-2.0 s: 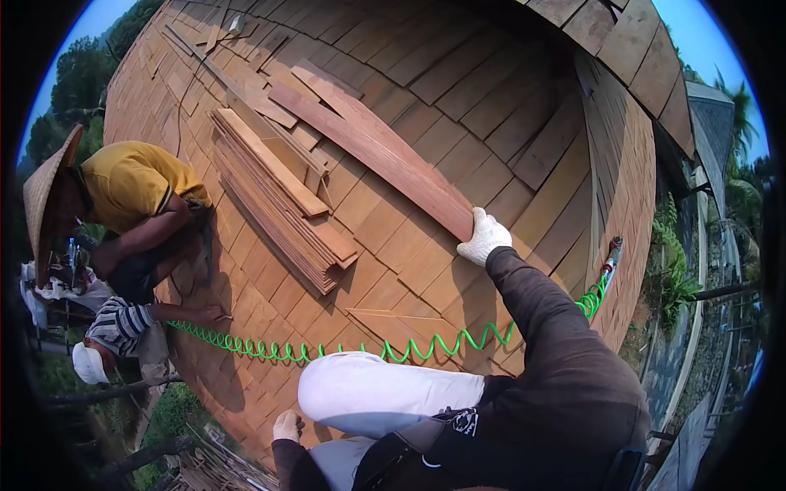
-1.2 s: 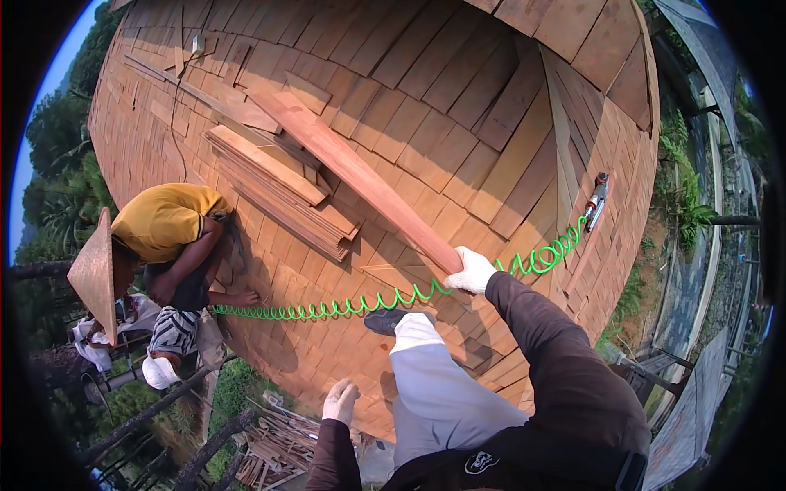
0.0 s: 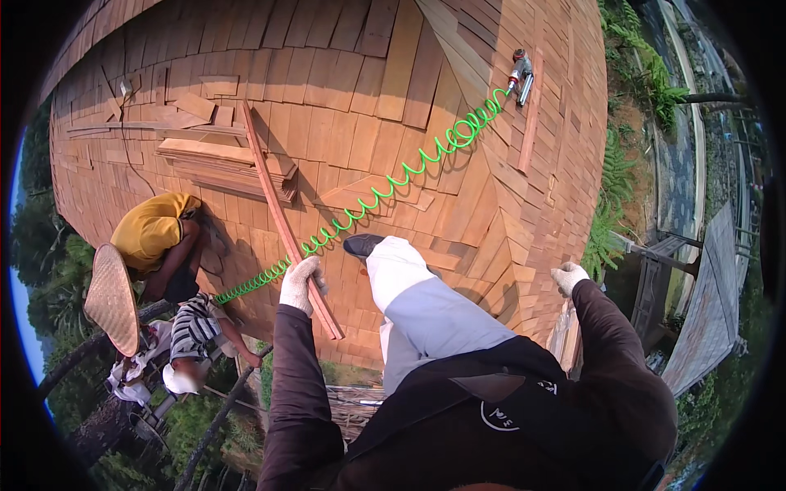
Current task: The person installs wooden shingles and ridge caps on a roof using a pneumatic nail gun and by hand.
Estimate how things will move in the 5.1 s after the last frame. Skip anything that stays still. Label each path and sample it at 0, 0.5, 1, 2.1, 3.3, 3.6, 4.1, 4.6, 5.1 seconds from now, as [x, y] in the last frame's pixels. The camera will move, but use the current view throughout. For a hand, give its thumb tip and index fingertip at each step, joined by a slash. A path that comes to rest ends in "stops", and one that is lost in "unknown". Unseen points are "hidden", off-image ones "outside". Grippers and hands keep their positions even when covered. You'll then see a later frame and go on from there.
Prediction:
pair of long reddish wooden shingles: [280, 221] [290, 220] [288, 196] [351, 149] [431, 62] [453, 58] [438, 56] [452, 51] [456, 51]
left hand: [312, 261]/[312, 265] [327, 265]/[326, 270] [321, 232]/[326, 240] [384, 154]/[381, 168] [465, 88]/[441, 85] [489, 85]/[474, 85] [487, 87]/[443, 93] [480, 76]/[436, 80] [489, 80]/[450, 77]
right hand: [551, 269]/[558, 271] [496, 275]/[501, 269] [553, 248]/[556, 246] [566, 105]/[564, 97] [438, 62]/[427, 43] [449, 56]/[440, 58] [443, 61]/[437, 62] [455, 39]/[455, 40] [459, 38]/[453, 37]

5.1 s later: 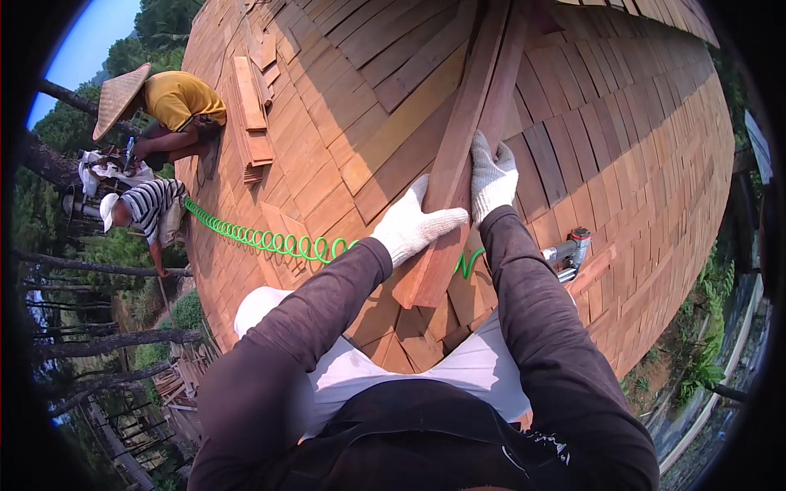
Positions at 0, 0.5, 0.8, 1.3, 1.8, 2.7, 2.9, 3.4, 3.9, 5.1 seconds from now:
pair of long reddish wooden shingles: [462, 150] [463, 169] [466, 159] [467, 151] [457, 182] [456, 167] [455, 157] [447, 141] [442, 134] [435, 146]
left hand: [464, 215]/[432, 181] [473, 225]/[446, 186] [470, 223]/[441, 183] [463, 223]/[430, 189] [472, 216]/[442, 187] [464, 217]/[428, 185] [461, 217]/[421, 184] [454, 212]/[405, 171] [442, 210]/[393, 161] [394, 264]/[368, 227]
right hand: [476, 133]/[486, 137] [484, 127]/[491, 132] [488, 128]/[497, 135] [482, 131]/[489, 134] [480, 135]/[483, 140] [469, 132]/[474, 146] [456, 134]/[476, 148] [453, 130]/[459, 138] [449, 127]/[440, 128] [459, 111]/[441, 110]

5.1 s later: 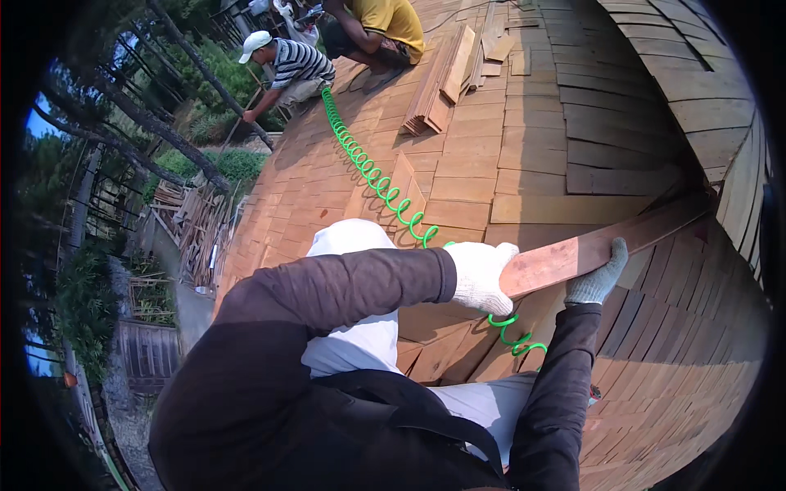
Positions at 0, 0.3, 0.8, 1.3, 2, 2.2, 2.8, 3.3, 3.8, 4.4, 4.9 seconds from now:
pair of long reddish wooden shingles: [589, 252] [591, 245] [584, 246] [593, 238] [579, 232] [584, 240] [587, 238] [584, 236] [583, 237] [583, 241] [586, 246]
left hand: [504, 306]/[501, 262] [508, 298]/[506, 251] [510, 289]/[493, 253] [525, 293]/[525, 273] [509, 264]/[513, 266] [510, 269]/[511, 268] [504, 263]/[507, 260] [495, 259]/[502, 251] [488, 260]/[500, 251] [494, 264]/[506, 255] [499, 268]/[504, 263]
right hand: [617, 241]/[604, 227] [619, 237]/[605, 222] [624, 233]/[610, 219] [632, 229]/[614, 217] [632, 229]/[610, 209] [638, 238]/[620, 214] [634, 242]/[615, 223] [630, 243]/[611, 221] [633, 246]/[614, 222] [631, 252]/[615, 228] [631, 249]/[619, 227]

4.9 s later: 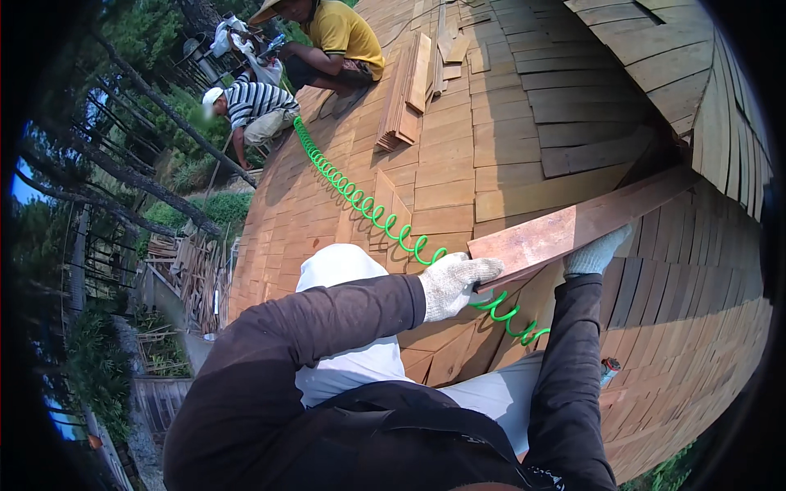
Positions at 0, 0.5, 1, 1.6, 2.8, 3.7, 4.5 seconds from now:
left hand: [496, 264]/[499, 259] [483, 262]/[489, 252] [486, 260]/[491, 263] [488, 262]/[494, 259] [489, 262]/[493, 261] [485, 279]/[488, 270] [491, 263]/[495, 265]

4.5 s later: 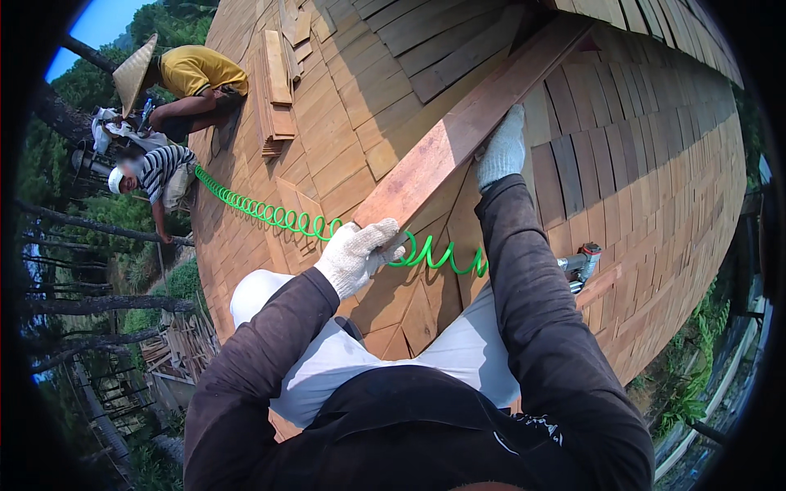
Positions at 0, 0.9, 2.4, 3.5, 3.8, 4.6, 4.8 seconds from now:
pair of long reddish wooden shingles: [461, 133] [439, 143] [449, 131] [507, 168] [502, 167] [329, 183] [300, 162]
pneumatic nail gun with green coiled hose: [581, 264] [569, 263] [494, 186] [531, 205] [536, 198] [564, 204] [559, 204]
left hand: [388, 221]/[396, 220] [377, 224]/[383, 213] [377, 193]/[382, 193] [415, 209]/[440, 155] [406, 207]/[420, 159] [201, 288]/[192, 245] [220, 301]/[204, 263]
right hand: [519, 107]/[504, 102] [572, 265]/[576, 274] [507, 228]/[513, 226] [517, 214]/[519, 212] [523, 203]/[526, 203] [572, 203]/[570, 214] [559, 205]/[555, 215]

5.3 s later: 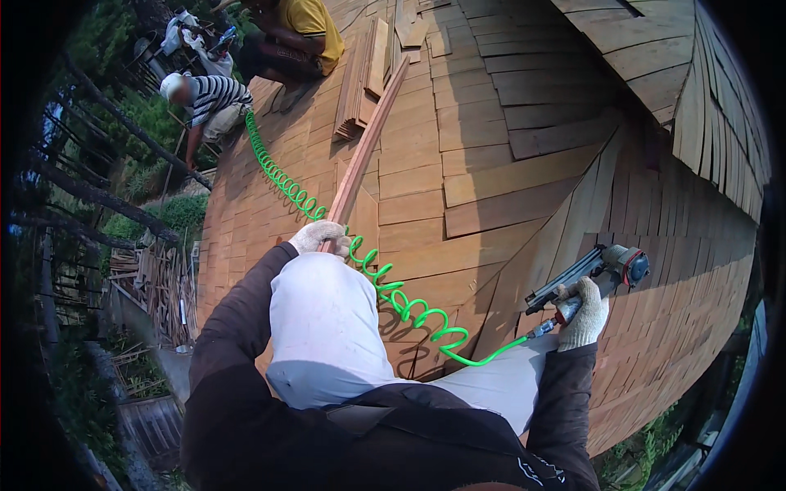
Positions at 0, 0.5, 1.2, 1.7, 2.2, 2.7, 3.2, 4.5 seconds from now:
pair of long reddish wooden shingles: [364, 153] [394, 152] [417, 157] [424, 151] [429, 148] [431, 147] [430, 148] [441, 152]
pneumatic nail gun with green coiled hose: [592, 282] [563, 227] [483, 233] [479, 229] [490, 227] [489, 226] [490, 227] [488, 234]
left hand: [340, 238]/[340, 234] [406, 167]/[406, 183] [432, 179]/[431, 190] [436, 180]/[446, 195] [446, 190]/[449, 188] [445, 199]/[443, 198] [422, 179]/[428, 190] [440, 178]/[446, 193]
right hand: [584, 279]/[589, 272] [539, 243]/[546, 231] [454, 250]/[488, 216] [458, 240]/[476, 207] [487, 236]/[489, 212] [476, 237]/[483, 209] [477, 240]/[483, 215] [482, 236]/[483, 225]

